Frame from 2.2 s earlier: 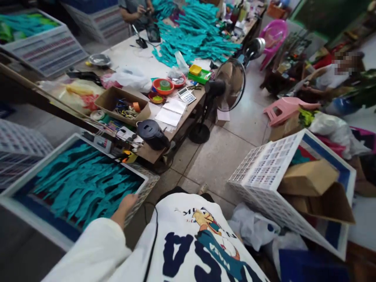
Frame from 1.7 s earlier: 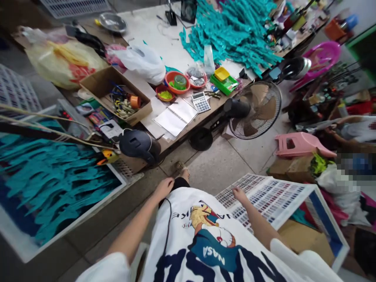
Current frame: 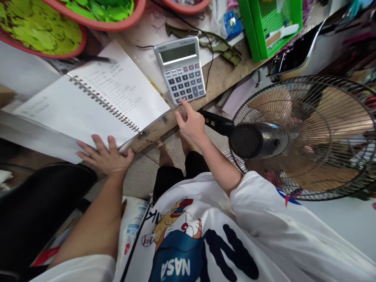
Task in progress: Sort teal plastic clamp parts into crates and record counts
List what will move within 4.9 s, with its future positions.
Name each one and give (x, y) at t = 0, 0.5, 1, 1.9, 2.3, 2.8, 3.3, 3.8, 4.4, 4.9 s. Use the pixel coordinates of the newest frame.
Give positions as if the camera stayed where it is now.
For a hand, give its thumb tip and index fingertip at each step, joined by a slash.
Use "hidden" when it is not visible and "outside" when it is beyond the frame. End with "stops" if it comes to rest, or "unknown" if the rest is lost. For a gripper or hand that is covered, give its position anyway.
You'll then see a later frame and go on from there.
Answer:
right hand: (179, 111)/(183, 100) (191, 89)/(198, 76) (188, 107)/(185, 97) (186, 106)/(187, 87) (196, 102)/(198, 86) (182, 113)/(181, 100) (190, 110)/(188, 100) (195, 81)/(194, 70) (185, 106)/(182, 90) (197, 95)/(199, 82)

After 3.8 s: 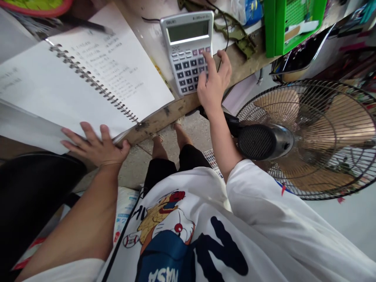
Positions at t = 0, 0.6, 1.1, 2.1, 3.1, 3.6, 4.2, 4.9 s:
right hand: (204, 70)/(204, 57) (189, 97)/(187, 79) (204, 87)/(206, 72) (199, 97)/(197, 86) (204, 87)/(206, 76) (200, 79)/(206, 61) (199, 71)/(202, 51) (185, 97)/(182, 83)

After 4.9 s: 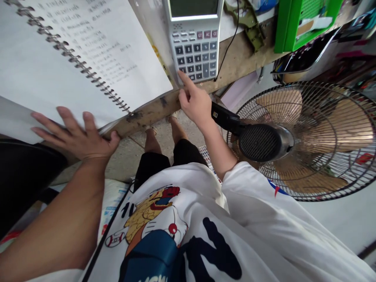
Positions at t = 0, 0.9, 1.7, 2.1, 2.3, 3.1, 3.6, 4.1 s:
black pen: hidden hidden hidden hidden hidden outside (156, 106) (114, 136)
white spiral notebook: (76, 61) (76, 61) (76, 61) (76, 61) (76, 61) (76, 61) (76, 61) (57, 72)
left hand: (122, 137)/(86, 113) (122, 139)/(85, 116) (123, 138)/(87, 115) (123, 139)/(87, 116) (123, 140)/(86, 117) (125, 133)/(99, 115) (126, 132)/(108, 113) (127, 132)/(109, 113)
right hand: (184, 87)/(182, 71) (210, 79)/(213, 64) (183, 76)/(180, 54) (193, 91)/(194, 73) (200, 89)/(204, 70) (88, 10)/outside (148, 82)/(145, 77) (111, 125)/(115, 122)

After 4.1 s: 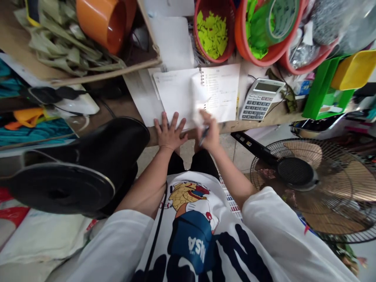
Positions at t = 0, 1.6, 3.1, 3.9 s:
black pen: (204, 135) (224, 86) (182, 107) (182, 108)
left hand: (189, 134)/(184, 119) (207, 121)/(208, 103) (183, 122)/(177, 109) (182, 122)/(178, 110)
right hand: (198, 127)/(198, 126) (212, 88)/(213, 76) (164, 99)/(169, 103) (165, 99)/(170, 103)

